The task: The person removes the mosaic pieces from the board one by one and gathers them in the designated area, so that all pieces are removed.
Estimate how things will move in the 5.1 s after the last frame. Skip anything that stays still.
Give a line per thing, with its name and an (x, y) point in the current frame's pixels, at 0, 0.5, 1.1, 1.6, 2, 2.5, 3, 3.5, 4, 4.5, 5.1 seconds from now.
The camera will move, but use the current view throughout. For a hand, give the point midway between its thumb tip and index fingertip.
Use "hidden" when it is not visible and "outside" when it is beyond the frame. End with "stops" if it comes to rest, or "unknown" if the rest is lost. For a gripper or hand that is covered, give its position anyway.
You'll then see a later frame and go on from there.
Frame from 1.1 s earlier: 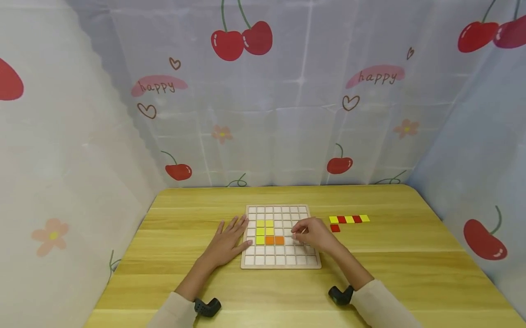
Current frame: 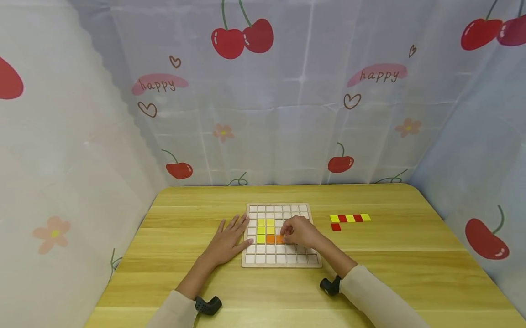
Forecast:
orange square mosaic tile: (279, 239) (279, 239) (279, 240) (280, 239) (283, 238) (288, 236) (295, 233) (300, 230) (306, 228) (317, 224) (330, 219)
right hand: (284, 239) (284, 239) (284, 238) (283, 237) (286, 236) (291, 233) (298, 231) (305, 228) (311, 225) (321, 219) (334, 215)

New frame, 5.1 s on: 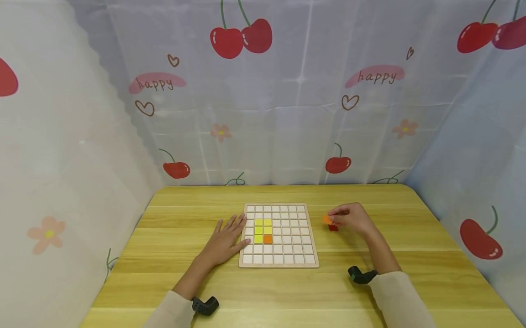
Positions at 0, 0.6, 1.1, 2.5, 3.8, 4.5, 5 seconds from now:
orange square mosaic tile: (327, 220) (338, 221) (342, 223) stops
right hand: (331, 216) (342, 218) (347, 220) (349, 220) (330, 212) (315, 212) (301, 217)

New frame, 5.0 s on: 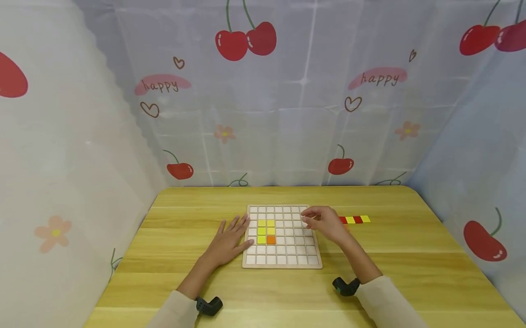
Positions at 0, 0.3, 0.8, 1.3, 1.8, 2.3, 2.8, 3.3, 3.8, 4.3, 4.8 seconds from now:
yellow square mosaic tile: (270, 223) (270, 223) (270, 223) (270, 223) (270, 223) (270, 223) (270, 223) (270, 223) (272, 223) (280, 225) (289, 227)
right hand: (304, 218) (295, 220) (283, 218) (275, 222) (273, 223) (274, 223) (273, 222) (273, 222) (276, 221) (283, 223) (292, 225)

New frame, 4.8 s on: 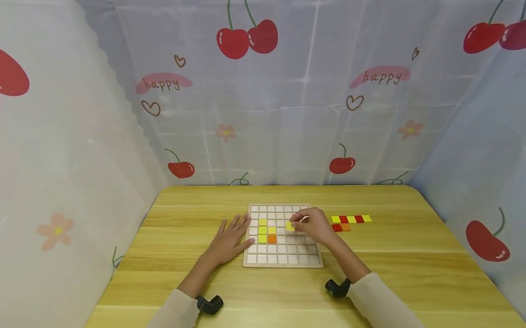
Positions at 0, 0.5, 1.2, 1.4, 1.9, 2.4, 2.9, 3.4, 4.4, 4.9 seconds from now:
yellow square mosaic tile: (290, 226) (299, 227) (313, 221) (318, 219) (331, 216) (343, 215) (351, 220) (356, 224) stops
right hand: (293, 224) (302, 224) (317, 218) (322, 216) (335, 213) (347, 213) (355, 217) (359, 221) (360, 223) (358, 217)

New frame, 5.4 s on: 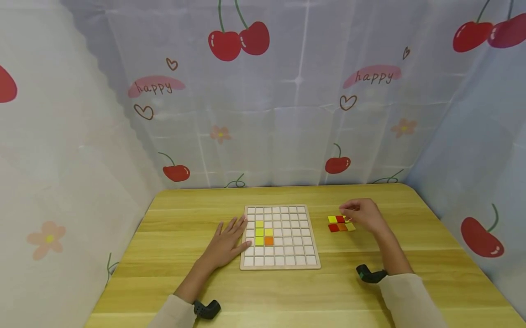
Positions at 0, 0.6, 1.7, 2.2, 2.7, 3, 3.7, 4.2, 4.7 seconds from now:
right hand: (343, 210) (328, 212) (304, 222) (291, 224) (278, 230) (273, 231) stops

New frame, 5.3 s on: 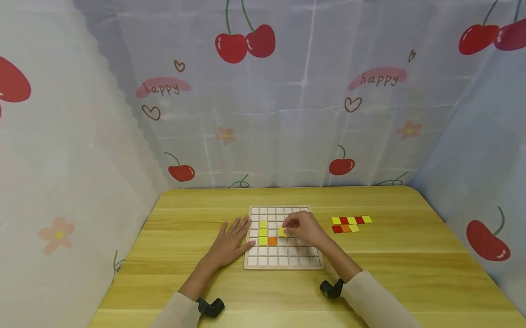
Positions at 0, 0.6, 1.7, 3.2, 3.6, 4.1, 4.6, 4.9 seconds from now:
yellow square mosaic tile: (282, 232) (291, 232) (308, 223) (338, 215) (347, 216) (357, 219) (363, 223) (364, 225)
right hand: (286, 230) (295, 229) (313, 221) (343, 213) (352, 214) (361, 216) (368, 220) (368, 222)

